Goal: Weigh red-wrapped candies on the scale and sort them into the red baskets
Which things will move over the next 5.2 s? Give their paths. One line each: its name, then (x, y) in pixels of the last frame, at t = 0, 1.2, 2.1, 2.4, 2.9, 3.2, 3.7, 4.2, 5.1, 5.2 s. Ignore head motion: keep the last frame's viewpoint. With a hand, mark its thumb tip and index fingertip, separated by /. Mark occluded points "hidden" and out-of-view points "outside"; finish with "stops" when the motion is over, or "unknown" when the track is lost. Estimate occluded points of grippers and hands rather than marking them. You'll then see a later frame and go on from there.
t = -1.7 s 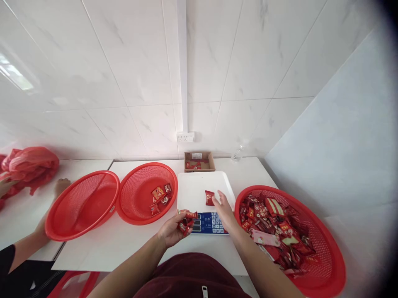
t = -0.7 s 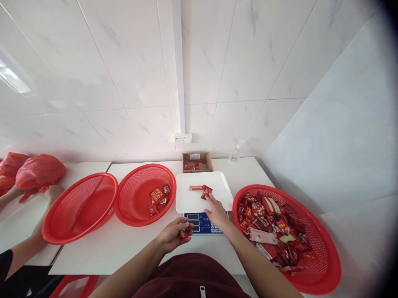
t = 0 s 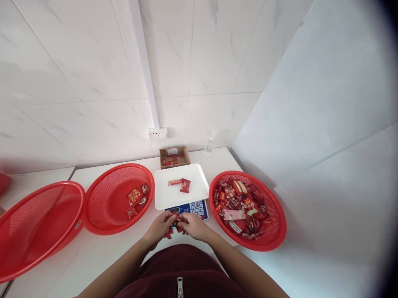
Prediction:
small dark red candy: (176, 220) (172, 186) stops
handful of small red candies: (169, 231) (157, 236) (154, 241) (154, 239) (160, 230) (164, 233) (161, 237) stops
left hand: (178, 214)/(174, 222) (164, 222)/(162, 220) (158, 226)/(156, 224) (159, 225)/(157, 222) (164, 229)/(163, 218) (168, 225)/(167, 220) stops
right hand: (177, 224)/(175, 226) (222, 195)/(219, 196) (180, 191)/(175, 183) (172, 197)/(166, 190) (206, 201)/(204, 195) (232, 215)/(230, 208) (221, 212)/(219, 208) (215, 199)/(215, 196) stops

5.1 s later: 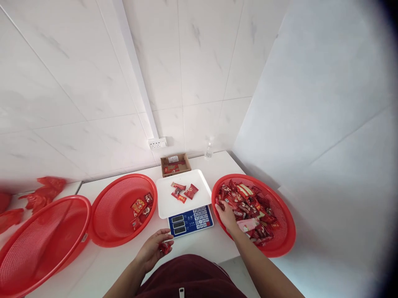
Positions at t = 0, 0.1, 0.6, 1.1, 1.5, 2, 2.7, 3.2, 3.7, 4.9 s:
red candy with white emblem: (221, 205) (221, 206) (195, 201) (186, 200) stops
handful of small red candies: (165, 247) (166, 247) (163, 249) (162, 250) (161, 251) (175, 236) (175, 240) (170, 242) hidden (166, 233)
left hand: (172, 235)/(169, 231) (171, 235)/(169, 230) (169, 236)/(165, 231) (167, 238)/(164, 233) (166, 238)/(163, 233) (174, 227)/(175, 229) (177, 226)/(175, 240) (174, 224)/(175, 235) (173, 227)/(174, 233) (169, 230)/(168, 235)
right hand: (217, 204)/(216, 202) (219, 204)/(217, 202) (201, 199)/(199, 199) (193, 202)/(190, 198) (191, 195)/(188, 190) (180, 235)/(178, 231) (176, 232)/(184, 240) (184, 206)/(187, 216) (176, 214)/(176, 220) (181, 202)/(180, 191)

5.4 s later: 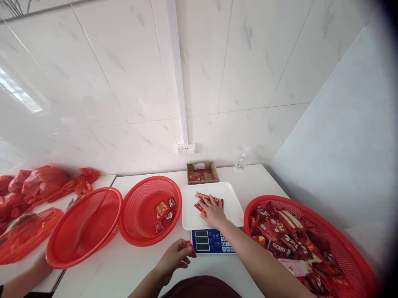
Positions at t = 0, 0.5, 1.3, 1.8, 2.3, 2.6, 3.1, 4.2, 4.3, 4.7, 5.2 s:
handful of small red candies: (190, 248) (194, 252) (202, 263) (207, 265) (206, 263) (206, 263) (206, 263) (204, 248) (205, 248) (199, 240) (188, 235)
left hand: (194, 246)/(191, 250) (205, 254)/(196, 252) (210, 262)/(207, 271) (211, 258)/(216, 274) (210, 255)/(214, 271) (209, 255)/(215, 271) (210, 255)/(215, 271) (211, 261)/(209, 238) (213, 258)/(213, 242) (202, 240)/(200, 242) (190, 234)/(188, 236)
right hand: (200, 213)/(198, 201) (196, 247)/(199, 259) (203, 253)/(210, 269) (205, 250)/(212, 269) (205, 248)/(211, 266) (205, 248)/(211, 266) (205, 248)/(212, 266) (207, 245)/(212, 258) (208, 249)/(213, 261) (239, 232)/(236, 235) (259, 239)/(257, 240)

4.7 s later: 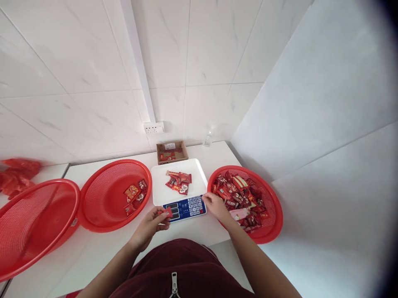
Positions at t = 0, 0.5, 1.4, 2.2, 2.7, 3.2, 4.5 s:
red perforated plastic basket: (114, 195) (114, 195) (114, 195) (119, 215) (89, 265) hidden (9, 230)
red perforated plastic basket: (32, 226) (32, 226) (32, 226) (32, 226) (46, 202) hidden (119, 188)
handful of small red candies: (166, 214) (156, 211) (181, 216) (221, 203) stops
left hand: (168, 213)/(168, 215) (158, 210)/(156, 213) (181, 225)/(177, 215) (92, 238)/(83, 222) (61, 228)/(73, 213) unknown
right hand: (202, 199)/(200, 202) (218, 201)/(217, 202) (174, 215)/(173, 215) (214, 200)/(216, 199) stops

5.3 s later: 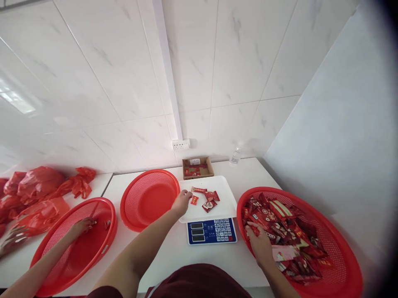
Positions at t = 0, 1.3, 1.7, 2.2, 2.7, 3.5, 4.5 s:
square red candy packet: (213, 196) (216, 194) (209, 188) (184, 195) (158, 202) stops
small orange-red candy: (194, 199) hidden (194, 209) (194, 209) (175, 214) (148, 221) (148, 221)
handful of small red candies: (254, 230) (254, 231) (254, 231) (255, 230) (255, 230) (202, 201) (202, 201)
left hand: (188, 197)/(192, 197) (216, 203)/(214, 190) (207, 192)/(208, 185) (173, 198)/(169, 186) unknown
right hand: (248, 225)/(247, 224) (248, 224)/(248, 224) (249, 225)/(248, 225) (249, 225)/(248, 224) (248, 226)/(248, 224) (228, 202)/(229, 197) (263, 218)/(266, 215)

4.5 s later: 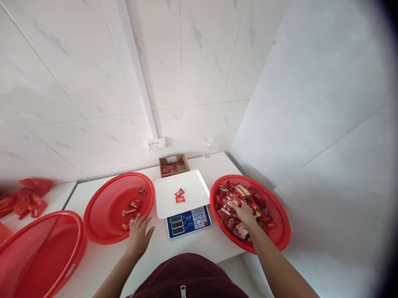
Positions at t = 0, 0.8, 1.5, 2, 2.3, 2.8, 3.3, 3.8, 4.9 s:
bunch of dark red candies: hidden hidden hidden hidden hidden hidden hidden (243, 211) (206, 212)
left hand: (151, 226)/(151, 219) (153, 228)/(154, 219) (155, 226)/(156, 218) (154, 229)/(155, 221) (154, 229)/(155, 222) (155, 230)/(156, 222) (155, 230)/(155, 223) (154, 232)/(155, 224) (179, 231)/(180, 221)
right hand: (229, 200)/(232, 198) (203, 196)/(204, 187) (225, 217)/(224, 213) (224, 216)/(222, 213) (227, 212)/(226, 215) (230, 205)/(234, 211) (241, 213)/(243, 204) (242, 214)/(240, 211) (205, 213)/(203, 209)

